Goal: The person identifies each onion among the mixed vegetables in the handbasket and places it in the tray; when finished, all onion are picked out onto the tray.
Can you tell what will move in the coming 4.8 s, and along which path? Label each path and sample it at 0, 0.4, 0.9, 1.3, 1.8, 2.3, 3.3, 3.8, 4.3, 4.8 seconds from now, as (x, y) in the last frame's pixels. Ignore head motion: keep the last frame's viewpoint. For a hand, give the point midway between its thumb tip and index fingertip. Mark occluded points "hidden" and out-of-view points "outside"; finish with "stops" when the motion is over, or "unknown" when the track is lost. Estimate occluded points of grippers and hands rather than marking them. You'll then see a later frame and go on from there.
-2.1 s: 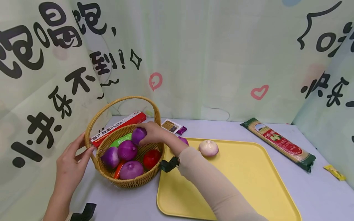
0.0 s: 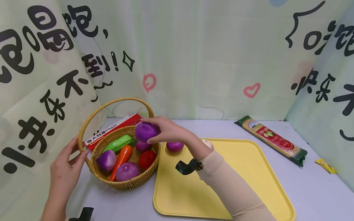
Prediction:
glossy violet onion: (147, 131) (151, 131) (168, 129) (174, 129) (185, 128) (197, 132) (211, 137) (221, 141) (227, 142) (233, 143)
right hand: (150, 130) (154, 130) (170, 128) (176, 128) (188, 128) (199, 131) (213, 136) (221, 141) (228, 141) (234, 142)

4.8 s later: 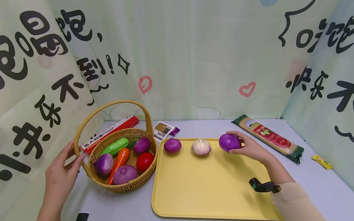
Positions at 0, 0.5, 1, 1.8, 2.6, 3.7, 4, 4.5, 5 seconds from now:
glossy violet onion: (230, 142) (234, 145) (238, 148) hidden hidden (237, 148) stops
right hand: (231, 141) (235, 143) (238, 145) unknown

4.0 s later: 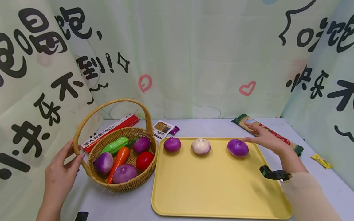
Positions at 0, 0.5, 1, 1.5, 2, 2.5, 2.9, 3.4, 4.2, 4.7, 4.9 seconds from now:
right hand: (247, 130) (239, 124) (224, 121) (204, 116) (189, 114) (176, 116) (163, 122) (150, 128) (139, 131) (138, 133) (138, 134)

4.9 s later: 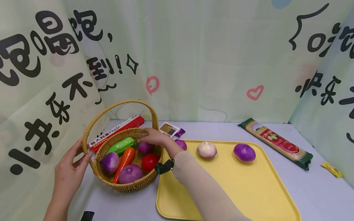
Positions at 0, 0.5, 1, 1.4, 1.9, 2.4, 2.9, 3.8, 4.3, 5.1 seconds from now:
magenta-purple onion: (145, 147) (143, 148) (142, 148) (141, 143) (140, 142) (140, 142) (142, 142) (151, 139) (162, 137) (181, 138)
right hand: (145, 135) (144, 145) (144, 146) (143, 141) (143, 140) (143, 139) (144, 140) (154, 136) (165, 134) (184, 135)

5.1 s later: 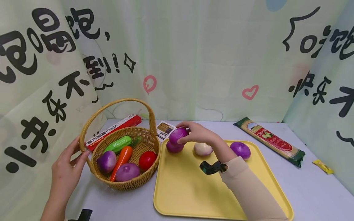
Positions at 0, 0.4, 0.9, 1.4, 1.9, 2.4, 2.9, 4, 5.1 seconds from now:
magenta-purple onion: (179, 136) (181, 137) (182, 138) (182, 137) (186, 145) (187, 158) (181, 166) (170, 174) (170, 174)
right hand: (181, 134) (185, 135) (187, 134) (188, 134) (190, 140) (188, 155) (179, 163) (187, 149) (181, 134)

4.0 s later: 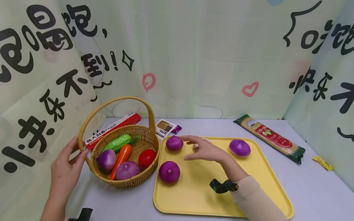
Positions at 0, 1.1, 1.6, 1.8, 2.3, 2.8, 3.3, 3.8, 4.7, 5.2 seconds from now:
right hand: (186, 147) (181, 132) (169, 127) (163, 127) (147, 128) (138, 138) (135, 153) (135, 158) (132, 166) (131, 174)

